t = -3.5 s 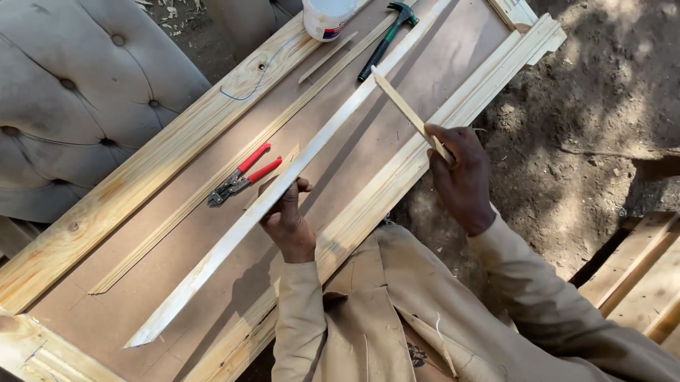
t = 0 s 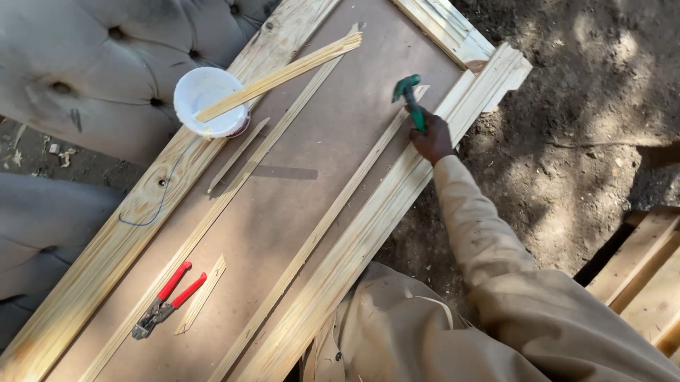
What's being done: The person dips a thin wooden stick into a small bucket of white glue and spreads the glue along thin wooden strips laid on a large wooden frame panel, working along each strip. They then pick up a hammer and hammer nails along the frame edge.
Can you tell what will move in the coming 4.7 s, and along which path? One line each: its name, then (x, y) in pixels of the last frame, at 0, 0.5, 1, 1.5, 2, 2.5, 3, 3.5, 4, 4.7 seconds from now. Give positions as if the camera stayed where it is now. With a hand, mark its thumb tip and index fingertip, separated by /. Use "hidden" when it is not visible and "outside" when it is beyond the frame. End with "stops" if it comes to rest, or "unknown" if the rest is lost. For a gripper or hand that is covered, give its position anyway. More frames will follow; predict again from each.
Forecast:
green claw hammer: (415, 111) (388, 115) (195, 205) (270, 164) (340, 126) (410, 89) (496, 259) (549, 234) (533, 177) (507, 175)
long thin wooden molding strip: (313, 240) (302, 245) outside (273, 254) (276, 270) (286, 248) (262, 301) (360, 238) (378, 161) (378, 154)
right hand: (413, 133)/(409, 107) (385, 136)/(381, 111) (215, 209)/(213, 206) (255, 148)/(255, 143) unknown

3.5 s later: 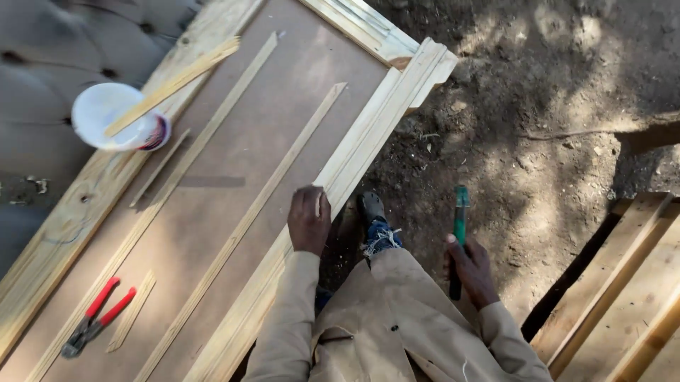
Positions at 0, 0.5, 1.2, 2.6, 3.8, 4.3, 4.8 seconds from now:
green claw hammer: (459, 236) (457, 167) (431, 163) (409, 92) (363, 59) (363, 62) (363, 67)
long thin wooden molding strip: (238, 233) (265, 158) (256, 162) (234, 201) (195, 255) stops
left hand: (323, 192)/(321, 189) (340, 73)/(332, 67) (339, 67)/(330, 66) (338, 79)/(330, 75) (335, 83)/(329, 82) stops
right hand: (450, 235)/(445, 253) (456, 175)/(461, 185) (433, 171)/(439, 183) (419, 109)/(410, 107) (377, 80)/(363, 58) (377, 81)/(363, 63) (376, 84)/(368, 66)

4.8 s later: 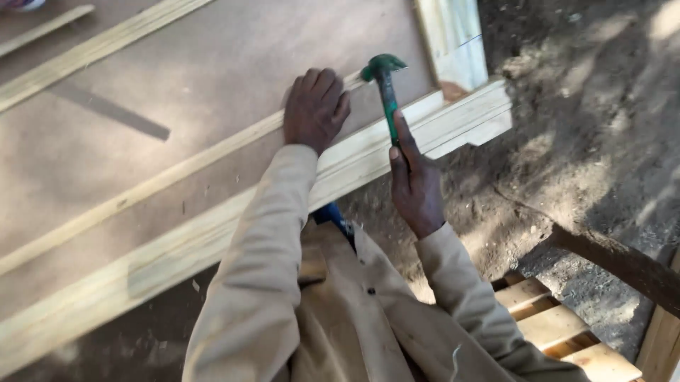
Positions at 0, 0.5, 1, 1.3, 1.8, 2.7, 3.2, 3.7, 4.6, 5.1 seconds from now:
green claw hammer: (391, 115) (388, 114) (383, 180) (354, 228) (275, 229) (250, 193) (245, 201) (264, 195) (120, 357) (118, 365)
left hand: (346, 92)/(339, 91) (345, 96)/(334, 97) (331, 110)/(319, 88) (137, 230)/(134, 217) (201, 186)/(180, 175) (206, 171)/(208, 158) (210, 171)/(207, 166) (228, 150)/(227, 139) outside outside
right hand: (396, 150)/(399, 113) (394, 153)/(398, 118) (388, 216)/(391, 177) (366, 261)/(363, 230) (280, 272)/(289, 227) (261, 236)/(261, 204) (255, 237)/(252, 206) (272, 228)/(273, 193) (145, 379)/(126, 355) outside/(133, 356)

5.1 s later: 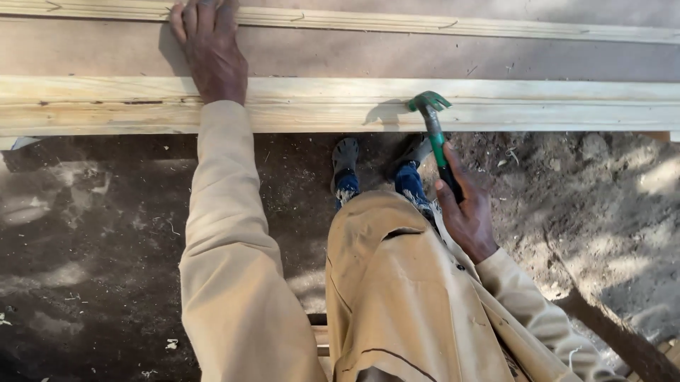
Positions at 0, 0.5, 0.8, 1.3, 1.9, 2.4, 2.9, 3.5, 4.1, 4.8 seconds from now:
green claw hammer: (439, 146) (405, 108) (334, 62) (312, 53) (465, 98) (529, 44) (519, 29) (532, 44) (278, 55) (50, 81)
left hand: (223, 15)/outside (247, 23)/(232, 6) (250, 24)/(230, 8) (245, 21)/outside (272, 44)/(261, 25) (439, 28)/outside (439, 24)/outside (433, 48)/outside (69, 64)/(30, 24) outside
right hand: (440, 183)/(450, 147) (406, 154)/(415, 115) (348, 111)/(347, 69) (335, 94)/(318, 54) (462, 127)/(477, 86) (509, 101)/(534, 61) (512, 77)/(526, 38) (524, 92)/(517, 84) (279, 106)/(296, 114) (58, 116)/(118, 126)

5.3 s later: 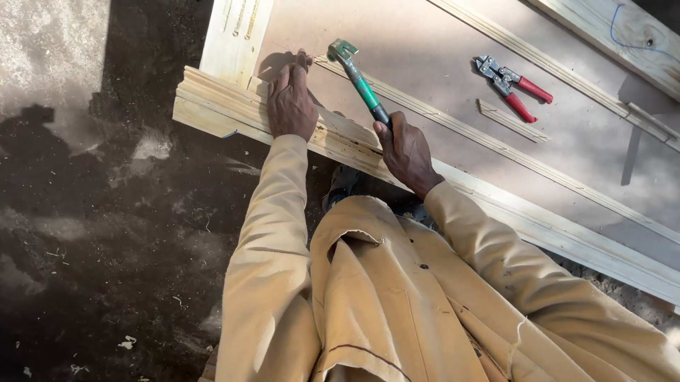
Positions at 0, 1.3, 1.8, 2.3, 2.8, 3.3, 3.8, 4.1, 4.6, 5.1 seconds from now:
green claw hammer: (365, 91) (407, 92) (427, 110) (410, 111) (484, 152) (474, 148) (466, 150) (463, 148) (549, 198) (594, 188)
left hand: (298, 92)/(301, 54) (324, 94)/(330, 64) (339, 105)/(341, 70) (341, 104)/(351, 69) (407, 113)/(419, 96) (413, 106)/(417, 99) (409, 112)/(418, 104) (416, 107)/(420, 102) (450, 115)/(443, 107) (511, 137)/(521, 131)
right hand: (378, 127)/(388, 130) (411, 130)/(413, 137) (430, 145)/(433, 148) (416, 144)/(422, 151) (480, 186)/(470, 192) (473, 179)/(464, 189) (465, 182)/(463, 186) (464, 181)/(468, 181) (536, 223)/(516, 228) (583, 213)/(562, 221)

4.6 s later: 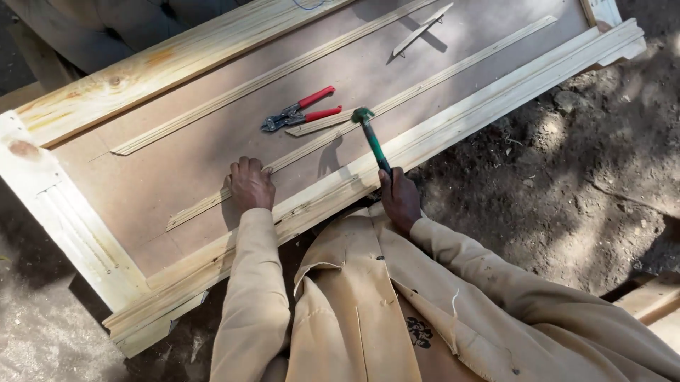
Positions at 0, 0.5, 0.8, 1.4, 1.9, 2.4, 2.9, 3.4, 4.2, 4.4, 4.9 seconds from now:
green claw hammer: (375, 145) (397, 103) (388, 101) (331, 150) (310, 169) (153, 177) (30, 159) (33, 166) (23, 179) (63, 176) (85, 159)
short mitred wooden molding strip: (321, 123) (327, 121) (323, 121) (121, 194) (126, 189) (126, 192) (115, 193) (119, 194) (114, 199) (114, 196) (119, 187)
left hand: (269, 169)/(260, 171) (329, 127)/(329, 117) (329, 131)/(319, 115) (131, 194)/(117, 201) (137, 190)/(128, 195) (147, 203)/(130, 198) (137, 208)/(128, 208) (136, 207)/(121, 197) (109, 207)/(115, 204) (130, 201)/(107, 211) (136, 200)/(123, 197)
right hand: (385, 171)/(387, 182) (408, 127)/(411, 140) (402, 124)/(405, 135) (339, 176)/(342, 189) (318, 195)/(322, 209) (174, 193)/(167, 173) (63, 157)/(37, 149) (56, 159)/(38, 155) (56, 177)/(32, 169) (94, 176)/(73, 166) (112, 167)/(98, 152)

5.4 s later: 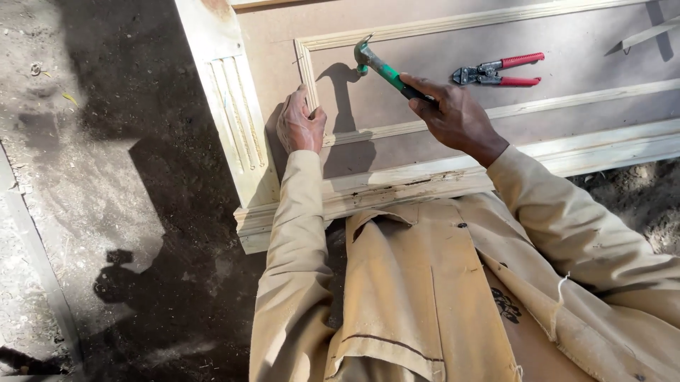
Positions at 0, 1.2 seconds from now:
green claw hammer: (391, 76) (313, 42)
right hand: (413, 96)/(401, 72) (344, 56)/(323, 36)

